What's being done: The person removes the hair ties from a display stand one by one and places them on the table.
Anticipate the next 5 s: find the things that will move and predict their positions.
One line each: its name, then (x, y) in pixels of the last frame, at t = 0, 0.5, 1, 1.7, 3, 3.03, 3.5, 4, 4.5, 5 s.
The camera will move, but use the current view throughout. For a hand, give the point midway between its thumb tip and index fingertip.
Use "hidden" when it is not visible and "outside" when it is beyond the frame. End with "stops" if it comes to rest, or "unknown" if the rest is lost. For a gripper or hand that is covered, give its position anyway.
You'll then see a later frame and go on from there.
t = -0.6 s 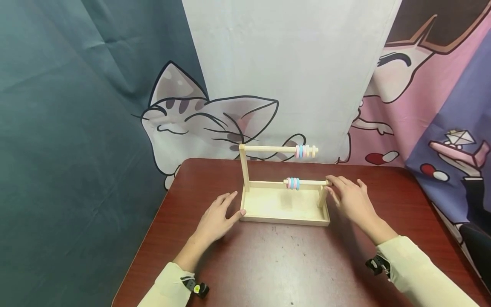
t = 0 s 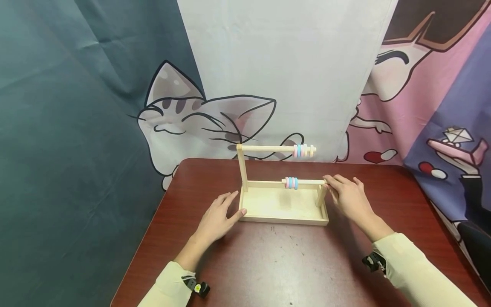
pink hair tie: (287, 183) (287, 183) (287, 183) (287, 183) (287, 183) (287, 183) (284, 183) (278, 181) (272, 185) (269, 195)
left hand: (241, 201) (247, 200) (257, 195) (273, 187) (288, 182) (288, 182) (286, 182) (279, 182) (274, 187) (271, 196)

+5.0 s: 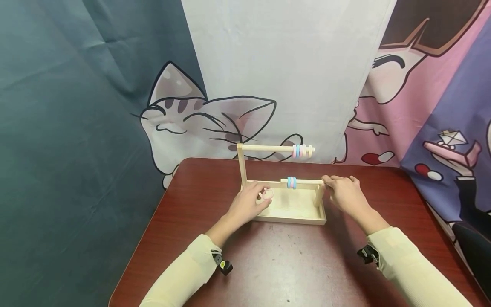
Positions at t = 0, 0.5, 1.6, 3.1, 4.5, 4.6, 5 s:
pink hair tie: (269, 194) (269, 204) (273, 228) (271, 240) (266, 238) stops
left hand: (270, 195) (272, 206) (274, 232) (272, 245) (271, 235) (272, 231) (272, 217)

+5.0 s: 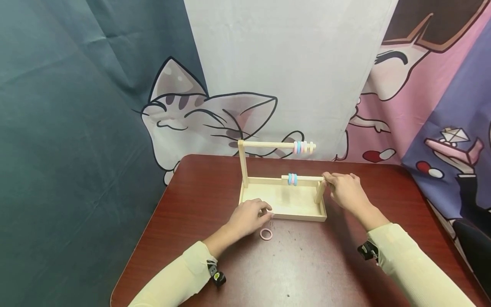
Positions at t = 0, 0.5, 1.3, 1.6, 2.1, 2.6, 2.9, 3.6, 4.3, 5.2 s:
blue hair tie: (290, 179) (290, 179) (290, 179) (290, 179) (290, 179) (290, 179) (290, 179) (290, 180) (287, 180) (278, 180)
left hand: (272, 214) (273, 201) (275, 186) (277, 181) (282, 179) (288, 179) (289, 178) (291, 179) (286, 178) (278, 182)

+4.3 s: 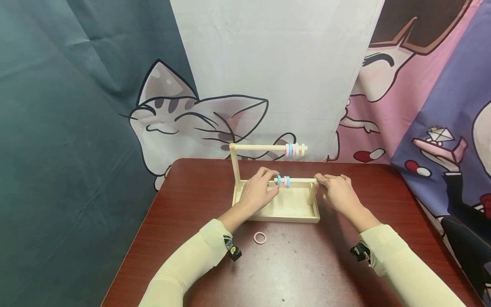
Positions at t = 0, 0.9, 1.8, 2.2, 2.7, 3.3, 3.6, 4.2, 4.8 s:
blue hair tie: (279, 182) (271, 182) (265, 191) (267, 198) (274, 208) (275, 221) (276, 226) (276, 236) (276, 238)
left hand: (279, 181) (271, 184) (266, 193) (267, 199) (274, 211) (275, 224) (275, 229) (275, 238) (275, 242)

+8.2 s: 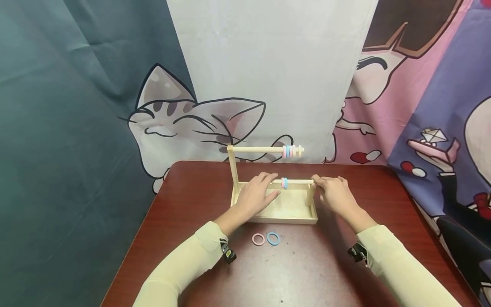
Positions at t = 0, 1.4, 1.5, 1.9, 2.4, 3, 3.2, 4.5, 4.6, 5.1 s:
pink hair tie: (283, 183) (281, 183) (281, 182) (277, 183) (272, 182) (268, 184) (268, 187) (284, 217) (285, 220) (287, 227)
left hand: (279, 184) (281, 181) (280, 181) (277, 181) (272, 182) (268, 186) (268, 188) (286, 221) (286, 222) (288, 229)

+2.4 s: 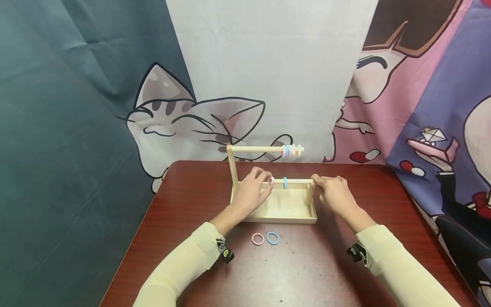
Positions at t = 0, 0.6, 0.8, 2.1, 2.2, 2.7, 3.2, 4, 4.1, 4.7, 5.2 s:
pink hair tie: (272, 182) (268, 183) (267, 186) (284, 217) (285, 220) (287, 226) (289, 233) (288, 239) stops
left hand: (272, 182) (268, 185) (268, 188) (286, 220) (286, 222) (287, 229) (290, 236) (286, 240) (287, 240) (290, 237) (286, 218)

